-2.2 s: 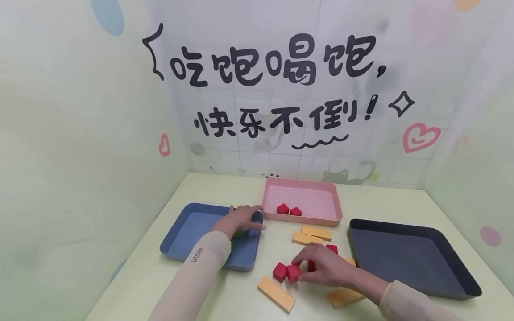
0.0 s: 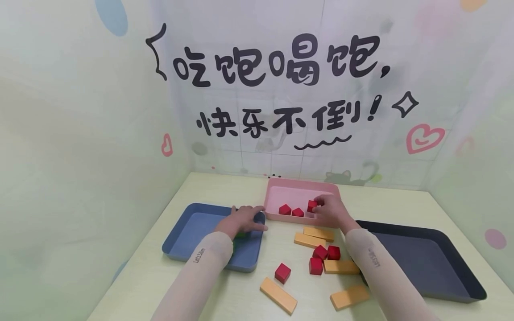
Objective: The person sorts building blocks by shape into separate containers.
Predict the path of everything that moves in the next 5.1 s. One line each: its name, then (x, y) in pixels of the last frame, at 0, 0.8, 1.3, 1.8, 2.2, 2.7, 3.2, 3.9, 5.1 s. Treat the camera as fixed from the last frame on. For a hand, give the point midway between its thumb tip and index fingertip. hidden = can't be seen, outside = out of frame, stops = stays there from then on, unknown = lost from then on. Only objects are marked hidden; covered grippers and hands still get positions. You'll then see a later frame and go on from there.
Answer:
red cube block: (283, 273) (283, 273) (283, 273) (283, 273) (283, 273) (283, 273) (282, 274) (281, 259) (298, 216)
right hand: (305, 207) (304, 203) (293, 214) (279, 244) (273, 263) (274, 271) (274, 273) (273, 258) (291, 216)

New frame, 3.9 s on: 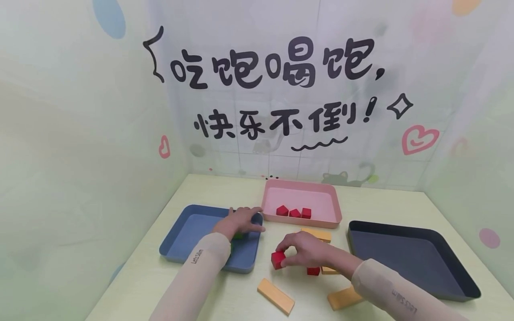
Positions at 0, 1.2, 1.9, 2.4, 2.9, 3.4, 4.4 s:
red cube block: (278, 259) (295, 217) (314, 199) (318, 204) (315, 209) stops
right hand: (270, 259) (288, 217) (304, 201) (310, 205) (312, 202) (312, 203) (323, 247)

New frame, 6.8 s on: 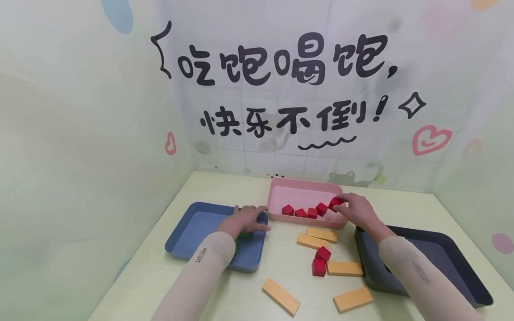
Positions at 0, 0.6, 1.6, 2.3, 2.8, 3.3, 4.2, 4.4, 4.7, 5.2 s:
red cube block: (336, 204) (330, 213) (333, 216) stops
red cube block: (323, 254) (323, 254) (323, 254) (323, 254) (323, 254) (321, 250) (304, 218) (297, 210) (288, 205) (277, 204)
right hand: (326, 205) (326, 206) (324, 215) (315, 250) (315, 254) (314, 251) (297, 218) (290, 210) (280, 204) (270, 202)

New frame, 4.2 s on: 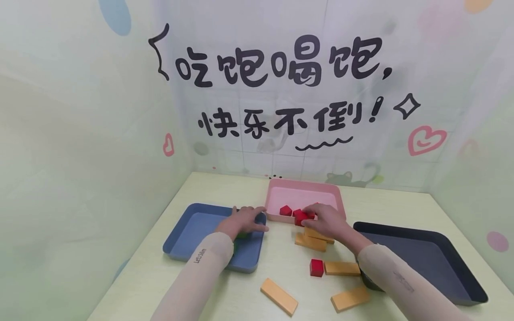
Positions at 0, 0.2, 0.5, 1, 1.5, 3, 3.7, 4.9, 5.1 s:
red cube block: (301, 218) (295, 210) (285, 205) (275, 204) (274, 210) stops
red cube block: (316, 267) (316, 267) (316, 267) (316, 267) (316, 267) (316, 267) (311, 258) (311, 205) (307, 201)
right hand: (294, 218) (288, 210) (278, 204) (268, 202) (278, 202) (309, 264) (303, 258) (301, 206) (298, 203)

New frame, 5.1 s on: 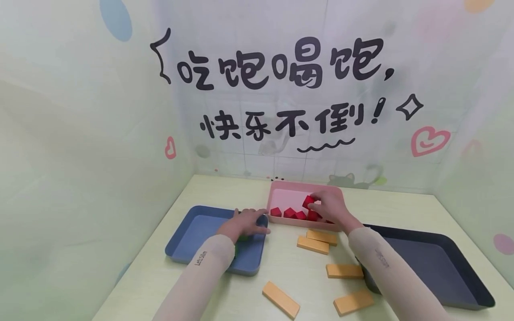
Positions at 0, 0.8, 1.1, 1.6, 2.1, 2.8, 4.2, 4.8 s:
red cube block: (309, 202) (298, 206) stops
dark gray tray: (422, 265) (422, 265) (422, 265) (422, 265) (422, 265) (417, 263) (406, 259) (406, 259)
right hand: (300, 205) (299, 198) (314, 198) (356, 211) (435, 253) (452, 277) (445, 274) (444, 274)

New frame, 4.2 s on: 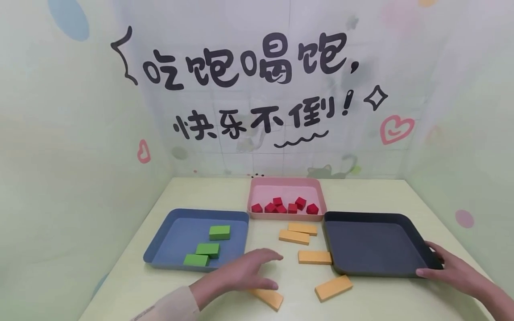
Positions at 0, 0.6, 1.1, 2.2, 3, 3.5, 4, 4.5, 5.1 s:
long yellow flat block: (269, 297) (266, 294) (277, 280) (353, 241) (369, 264) stops
left hand: (274, 271) (253, 290) (266, 277) (340, 244) (354, 255) (333, 242) (320, 267) (324, 297) (314, 290)

